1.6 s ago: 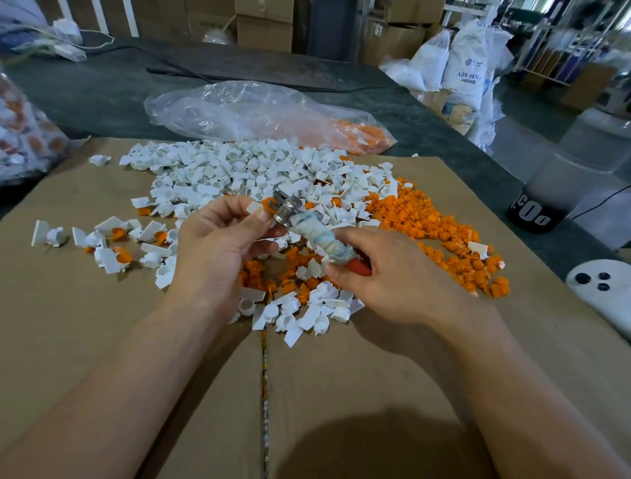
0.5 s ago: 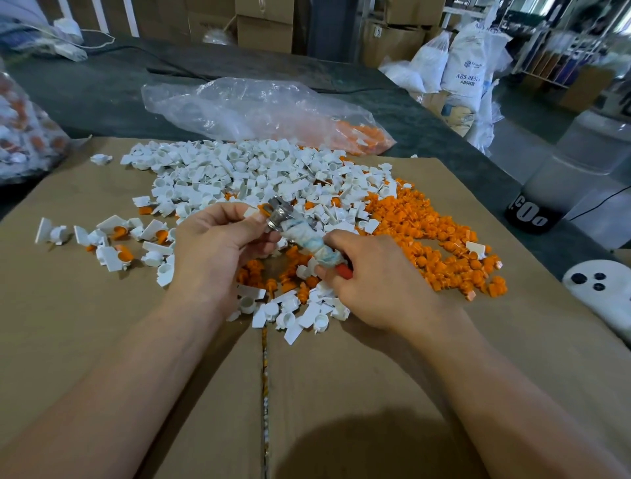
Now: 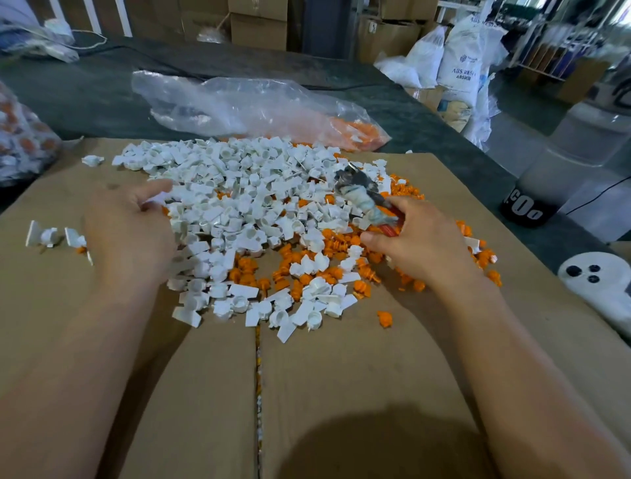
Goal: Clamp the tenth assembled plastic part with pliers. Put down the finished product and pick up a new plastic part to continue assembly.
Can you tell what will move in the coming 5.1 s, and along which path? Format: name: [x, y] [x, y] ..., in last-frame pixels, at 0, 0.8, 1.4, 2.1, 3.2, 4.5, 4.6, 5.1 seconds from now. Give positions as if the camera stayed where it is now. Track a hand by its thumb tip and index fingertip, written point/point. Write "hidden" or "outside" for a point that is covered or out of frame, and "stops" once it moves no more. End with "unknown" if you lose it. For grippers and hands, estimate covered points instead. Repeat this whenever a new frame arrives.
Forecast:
red-handled pliers with taped jaw: [371, 203] [381, 221] [383, 225] [405, 231] stops
white plastic part: hidden [241, 233] [246, 243] [278, 234] [292, 241] stops
left hand: [154, 198]/[171, 169] [248, 230]/[248, 215] [260, 237]/[253, 226] [278, 240]/[283, 217] [297, 260]/[303, 226] [298, 256]/[302, 229] [296, 254]/[300, 233] [304, 252]/[298, 246]
right hand: [357, 229]/[379, 191] [364, 245]/[395, 212] [358, 244]/[395, 217] [323, 268]/[319, 254] [299, 244]/[299, 239] [296, 248]/[293, 216] [296, 249]/[291, 217] [290, 257]/[292, 229]

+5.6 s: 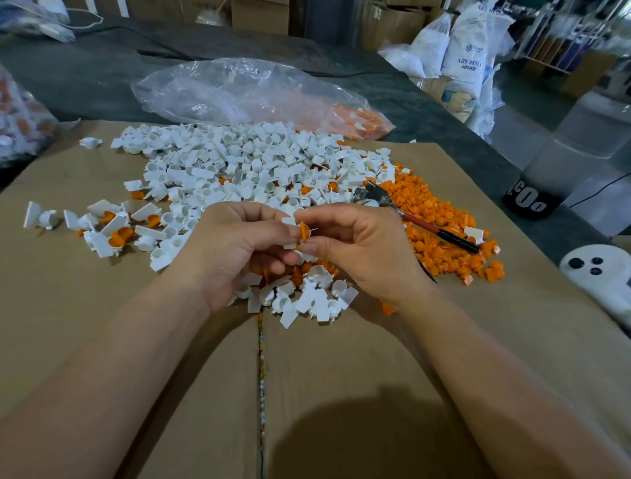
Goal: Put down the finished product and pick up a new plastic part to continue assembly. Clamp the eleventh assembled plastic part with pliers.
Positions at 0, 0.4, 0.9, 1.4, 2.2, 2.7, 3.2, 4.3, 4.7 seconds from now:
red-handled pliers with taped jaw: [410, 218] [410, 218] [410, 218] [410, 218] [410, 218] [410, 218] [410, 218] [391, 222] [398, 164]
white plastic part: [291, 224] [291, 223] [293, 225] [294, 223] [290, 221] [291, 223] [292, 224] [284, 217] [266, 201]
orange plastic insert: [304, 231] [303, 230] [307, 233] [307, 233] [302, 229] [305, 231] [304, 231] [296, 221] [279, 202]
left hand: [303, 238]/[296, 233] [301, 237]/[296, 231] [306, 240]/[299, 235] [305, 237]/[299, 233] [301, 237]/[296, 233] [303, 240]/[296, 236] [303, 240]/[296, 238] [293, 230]/[290, 226] [279, 210]/[273, 206]
right hand: [301, 245]/[291, 206] [301, 247]/[294, 217] [302, 244]/[298, 205] [309, 231]/[300, 217] [306, 240]/[293, 209] [300, 247]/[297, 223] [300, 246]/[294, 216] [382, 253]/[402, 211] [405, 201]/[404, 168]

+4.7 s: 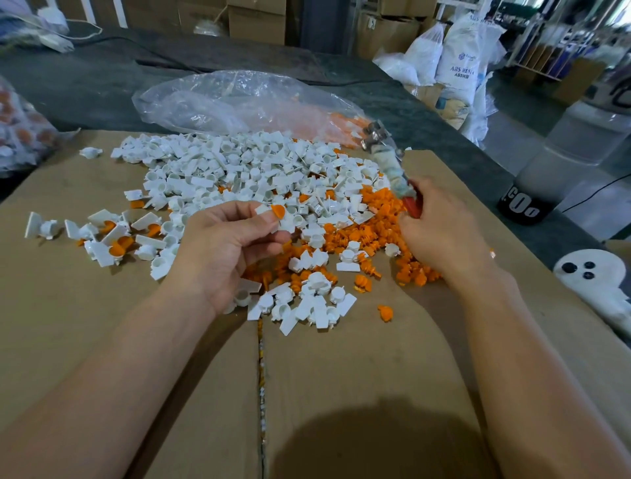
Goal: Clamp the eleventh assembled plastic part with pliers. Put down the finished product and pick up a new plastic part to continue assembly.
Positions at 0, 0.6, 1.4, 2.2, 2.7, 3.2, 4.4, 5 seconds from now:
red-handled pliers with taped jaw: [394, 173] [305, 219] [307, 231] [301, 231] [369, 202] [384, 218] [413, 228] [413, 228]
white plastic part: [265, 210] [244, 195] [246, 202] [245, 202] [162, 190] [155, 204] hidden hidden
orange plastic insert: [278, 211] [256, 194] [257, 201] [254, 202] [170, 197] hidden hidden hidden
white plastic part: hidden hidden hidden hidden hidden hidden [266, 216] [281, 228]
left hand: [278, 219]/[272, 215] [256, 197]/[251, 200] [259, 208]/[259, 207] [252, 208]/[252, 207] [162, 191]/[172, 163] [164, 211]/[169, 187] [263, 211]/[265, 203] [306, 234]/[298, 222]
right hand: [402, 209]/[401, 176] [308, 252]/[310, 221] [303, 263]/[317, 253] [296, 262]/[318, 257] [355, 229]/[379, 183] [365, 239]/[393, 201] [356, 242]/[366, 249] [351, 247]/[361, 246]

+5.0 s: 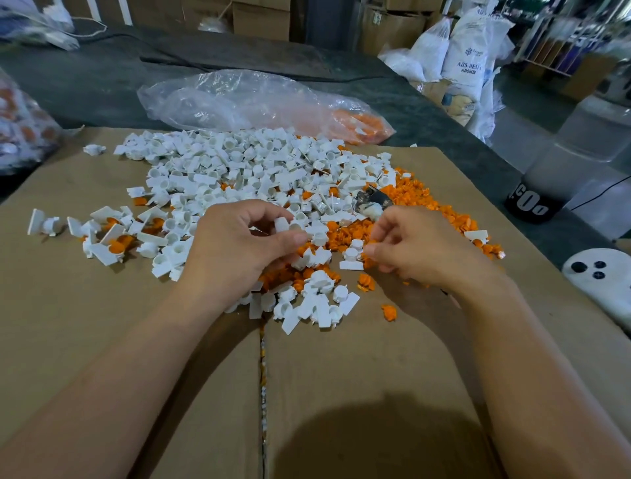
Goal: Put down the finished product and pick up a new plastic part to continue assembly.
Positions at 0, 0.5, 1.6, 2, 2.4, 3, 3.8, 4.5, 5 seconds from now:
white plastic part: [283, 225] [296, 229] [304, 234] [297, 232] [294, 231] [290, 225] [295, 230] stops
orange plastic insert: [367, 258] [312, 233] [312, 238] [308, 234] [305, 237] [301, 231] [307, 237] stops
left hand: [309, 231]/[301, 219] [301, 238]/[312, 221] [311, 236]/[324, 228] [300, 240]/[312, 231] [306, 243]/[301, 238] [302, 242]/[294, 237] [306, 247]/[300, 242] stops
right hand: [354, 245]/[364, 244] [303, 238]/[313, 230] [308, 239]/[311, 231] [303, 240]/[301, 222] [297, 249]/[299, 231] [304, 252]/[294, 214] [301, 243]/[297, 206] [303, 250]/[300, 219] [303, 250]/[305, 231]

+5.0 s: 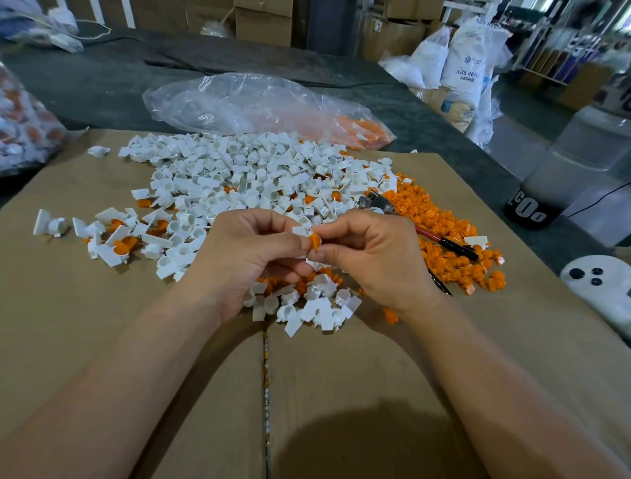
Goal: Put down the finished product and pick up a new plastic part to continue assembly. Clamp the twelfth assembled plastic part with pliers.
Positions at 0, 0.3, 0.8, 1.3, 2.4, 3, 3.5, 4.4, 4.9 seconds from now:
red-handled pliers with taped jaw: [421, 229] [421, 229] [395, 225] [396, 224] [323, 222] [323, 225] [317, 229] [347, 198] [378, 209]
white plastic part: [302, 232] [300, 232] [292, 221] [290, 220] [260, 194] [260, 194] [256, 199] [207, 185] [186, 175]
orange plastic insert: [315, 241] [314, 241] [304, 228] [302, 226] [272, 194] [273, 194] [268, 199] [205, 175] [200, 177]
left hand: [311, 247]/[309, 244] [311, 248]/[305, 243] [305, 237]/[296, 230] [303, 236]/[296, 229] [273, 196]/[268, 197] [275, 197]/[268, 197] [268, 206]/[265, 203] [212, 180]/[220, 183] [195, 185]/[185, 187]
right hand: [307, 253]/[309, 234] [307, 253]/[306, 233] [386, 237]/[414, 203] [396, 252]/[420, 220] [321, 254]/[333, 253] [314, 263]/[338, 267] [308, 264]/[340, 265] [338, 230]/[354, 232] [367, 234]/[391, 204]

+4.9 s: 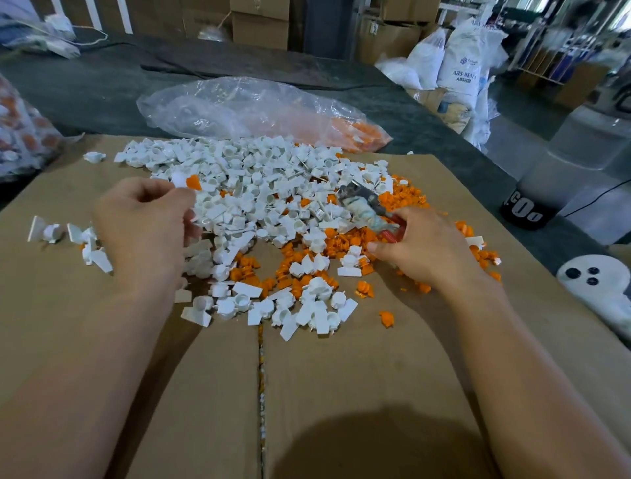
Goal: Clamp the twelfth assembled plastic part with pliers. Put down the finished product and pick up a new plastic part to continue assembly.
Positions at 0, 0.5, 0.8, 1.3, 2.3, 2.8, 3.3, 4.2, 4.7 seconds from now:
red-handled pliers with taped jaw: [373, 212] [376, 222] [377, 224] [379, 227] [398, 236] stops
white plastic part: [179, 181] [133, 237] [105, 270] stops
orange plastic insert: [193, 183] [140, 230] [107, 259] stops
white plastic part: hidden hidden hidden hidden hidden hidden hidden [277, 225] [283, 237]
left hand: [190, 190]/[179, 193] [162, 210]/[164, 199] [238, 224]/[233, 220] [258, 243]/[255, 242] [274, 248]/[285, 239] [290, 256]/[290, 253] [270, 247]/[277, 246] [277, 226]/[277, 226] [283, 239]/[288, 228]
right hand: [363, 237]/[386, 207] [361, 250]/[390, 214] [357, 250]/[393, 217] [351, 248]/[392, 220] [297, 248]/[297, 237] [279, 278]/[280, 265] [285, 276]/[273, 268] [305, 234]/[295, 213] [302, 231]/[300, 207]

